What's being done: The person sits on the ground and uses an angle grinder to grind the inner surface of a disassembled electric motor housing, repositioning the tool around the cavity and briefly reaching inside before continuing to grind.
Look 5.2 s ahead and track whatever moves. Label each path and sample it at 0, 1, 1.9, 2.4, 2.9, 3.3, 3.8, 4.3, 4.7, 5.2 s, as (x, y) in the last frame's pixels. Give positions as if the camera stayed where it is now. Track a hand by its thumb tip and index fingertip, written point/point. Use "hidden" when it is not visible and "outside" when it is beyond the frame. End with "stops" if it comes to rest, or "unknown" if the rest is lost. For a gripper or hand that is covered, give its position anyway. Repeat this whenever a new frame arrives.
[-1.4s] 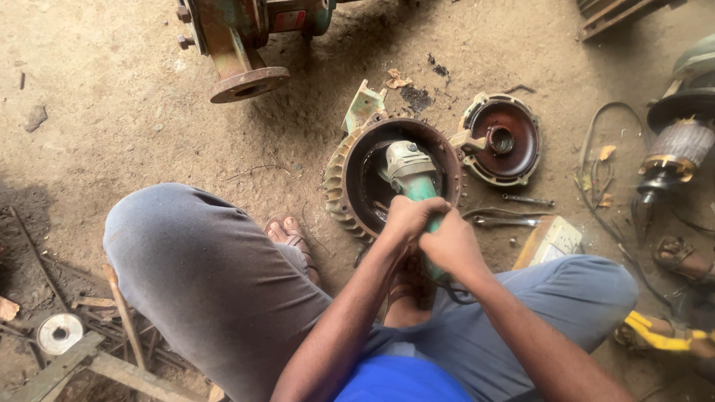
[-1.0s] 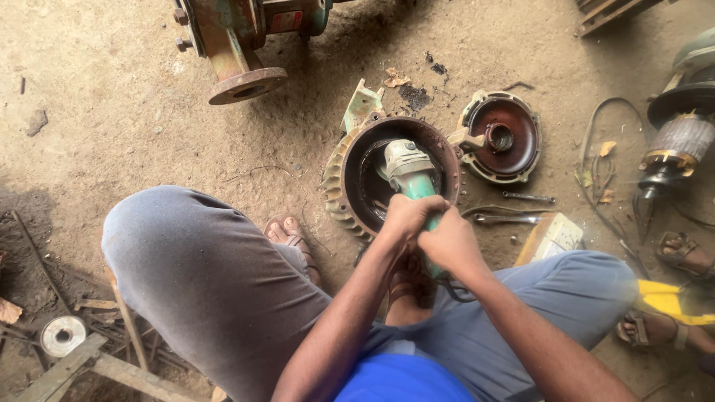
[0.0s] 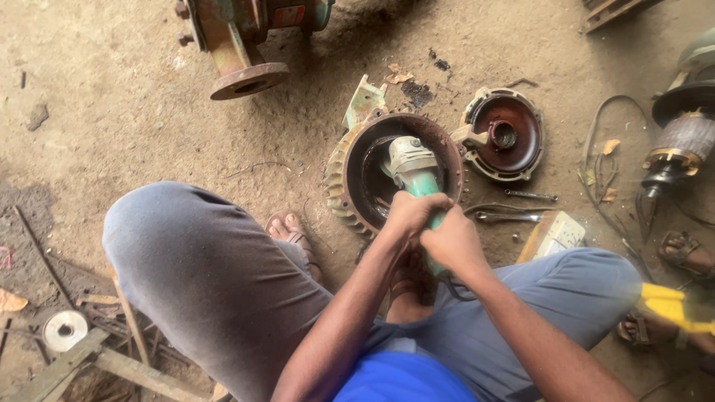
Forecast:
right hand: (427, 230)/(447, 212) (424, 228)/(447, 211) (422, 230)/(447, 211) (423, 228)/(446, 211) (420, 231)/(445, 213) (420, 229)/(446, 213) (419, 229)/(445, 213) (416, 228)/(445, 214) stops

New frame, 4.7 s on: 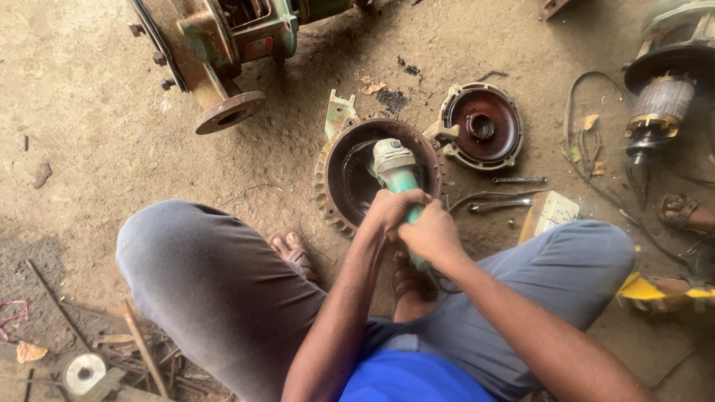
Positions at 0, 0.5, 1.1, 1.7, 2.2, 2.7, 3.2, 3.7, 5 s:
green angle grinder: (401, 183) (402, 184) (401, 183) (397, 186) (396, 189) (398, 187) (390, 195) (381, 203) (397, 203)
left hand: (423, 197)/(425, 198) (424, 197)/(422, 201) (424, 197)/(424, 198) (419, 198)/(418, 203) (407, 199)/(405, 203) (403, 202)/(402, 208) (395, 210)/(392, 217) (395, 220)/(392, 224) (404, 223)/(399, 224)
right hand: (401, 226)/(432, 208) (400, 227)/(430, 208) (401, 228)/(428, 210) (391, 232)/(423, 211) (394, 239)/(419, 214) (403, 237)/(422, 218) (397, 247)/(413, 225) (378, 255)/(398, 234) (383, 251)/(402, 242)

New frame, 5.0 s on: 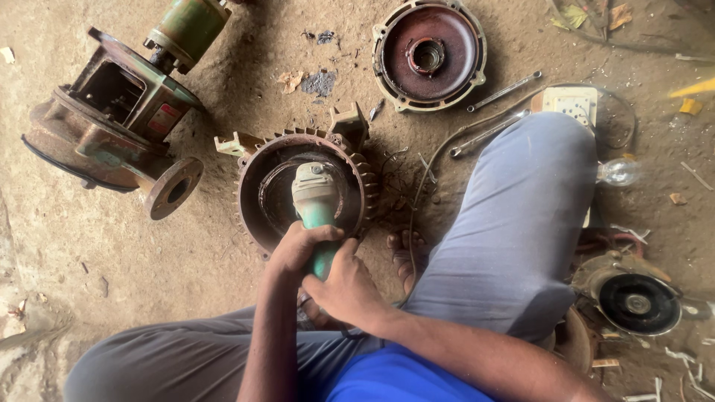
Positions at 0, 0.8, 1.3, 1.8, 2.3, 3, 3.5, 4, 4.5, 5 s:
left hand: (334, 233)/(337, 231) (335, 232)/(339, 230) (337, 229)/(342, 230) (337, 229)/(344, 230) (340, 227)/(346, 227) (341, 225)/(345, 226) (338, 222)/(345, 225) (338, 220)/(346, 223) stops
right hand: (309, 280)/(344, 250) (312, 279)/(347, 247) (314, 278)/(349, 245) (316, 276)/(350, 246) (318, 274)/(351, 243) (319, 272)/(351, 240) (319, 271)/(352, 239) (320, 270)/(353, 239) (323, 269)/(356, 234) (326, 270)/(356, 233)

